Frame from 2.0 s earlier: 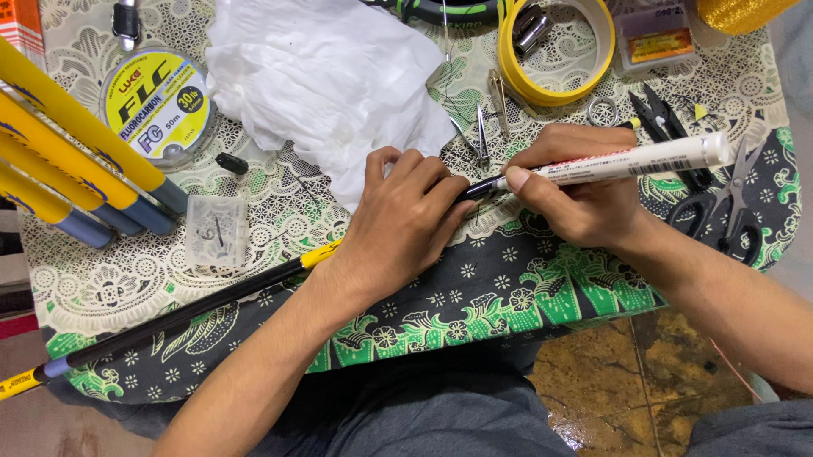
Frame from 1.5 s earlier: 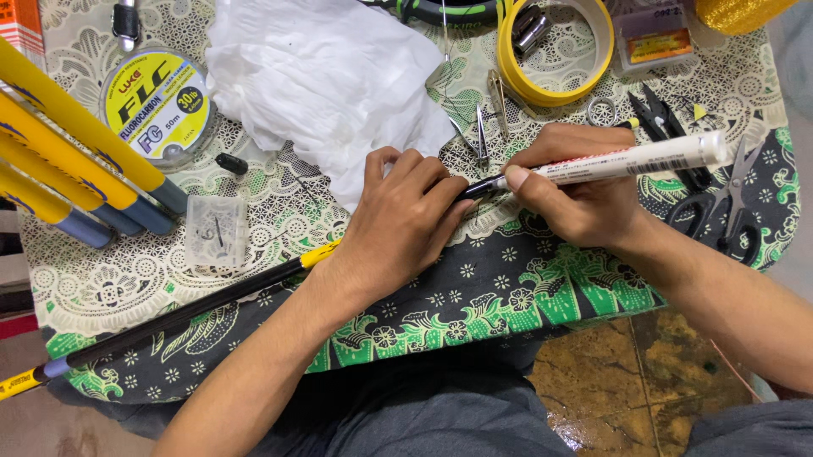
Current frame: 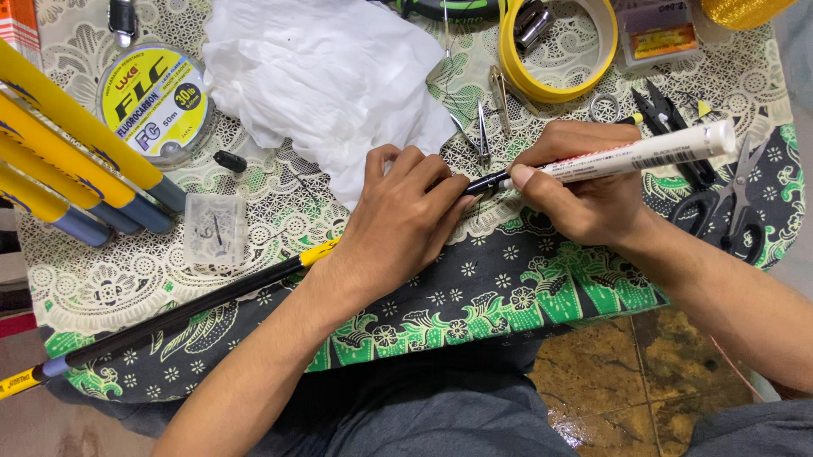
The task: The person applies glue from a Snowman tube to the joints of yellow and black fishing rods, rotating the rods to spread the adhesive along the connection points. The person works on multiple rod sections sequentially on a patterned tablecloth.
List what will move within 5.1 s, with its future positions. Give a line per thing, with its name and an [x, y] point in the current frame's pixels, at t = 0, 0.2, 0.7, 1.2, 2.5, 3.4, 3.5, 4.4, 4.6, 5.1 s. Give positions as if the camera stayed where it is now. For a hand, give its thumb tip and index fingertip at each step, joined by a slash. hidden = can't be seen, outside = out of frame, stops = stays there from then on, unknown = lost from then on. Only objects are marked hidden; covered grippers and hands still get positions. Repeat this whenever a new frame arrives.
white Snowman marker: [620, 159] [621, 160] [621, 156] [619, 160] [633, 157] [600, 150] [600, 152] outside outside [773, 181]
yellow and black telescopic fishing rod: [313, 256] [313, 256] [313, 256] [312, 256] [311, 257] [310, 257] [310, 257] [310, 259] [309, 261] [281, 286]
left hand: [466, 198]/[465, 187] [468, 198]/[464, 189] [466, 195]/[463, 188] [466, 196]/[463, 189] [467, 199]/[466, 181] [473, 197]/[459, 190] [473, 197]/[457, 192] [473, 203]/[463, 186] [477, 209]/[464, 187] [421, 159]/[462, 170]
right hand: [504, 164]/[514, 181] [509, 159]/[511, 171] [506, 163]/[514, 178] [507, 158]/[510, 174] [512, 163]/[506, 164] [501, 162]/[506, 173] [502, 161]/[507, 172] [729, 71]/[805, 53] [753, 95]/outside [686, 156]/[751, 114]

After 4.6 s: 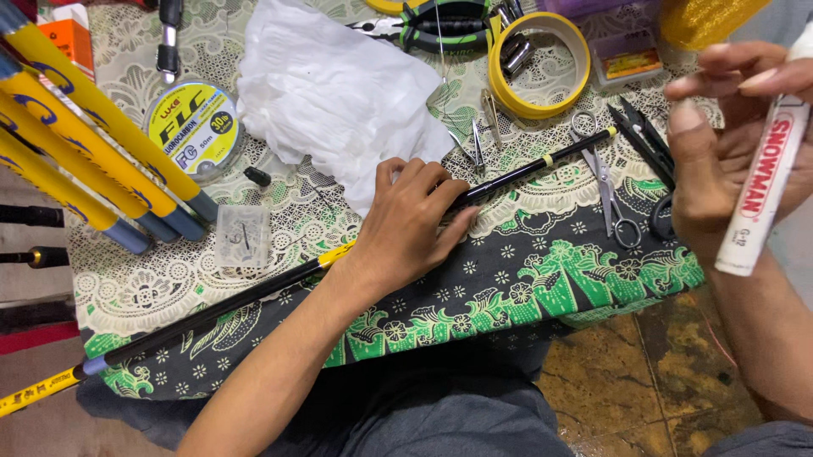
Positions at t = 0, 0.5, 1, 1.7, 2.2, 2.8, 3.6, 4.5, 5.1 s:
white Snowman marker: [772, 152] [717, 169] [615, 182] [620, 184] [618, 196] [569, 246] [532, 300] [524, 305] [518, 303]
yellow and black telescopic fishing rod: [328, 259] [307, 274] [309, 270] [298, 277] [300, 282] [277, 300] [230, 333] [240, 333] [235, 336]
left hand: [475, 210]/[463, 192] [424, 159]/[460, 174] [444, 183]/[437, 211] [437, 190]/[445, 206] [401, 271]/[377, 243] [397, 257]/[401, 243] [386, 283]/[400, 272] [415, 289]/[410, 275] [419, 292]/[412, 277]
right hand: [692, 100]/[750, 94] [648, 154]/[690, 115] [584, 168]/[576, 147] [578, 173]/[584, 152] [573, 181]/[576, 161] [531, 223]/[527, 219] [494, 272]/[491, 271] [486, 286]/[481, 278] [476, 285]/[476, 278]

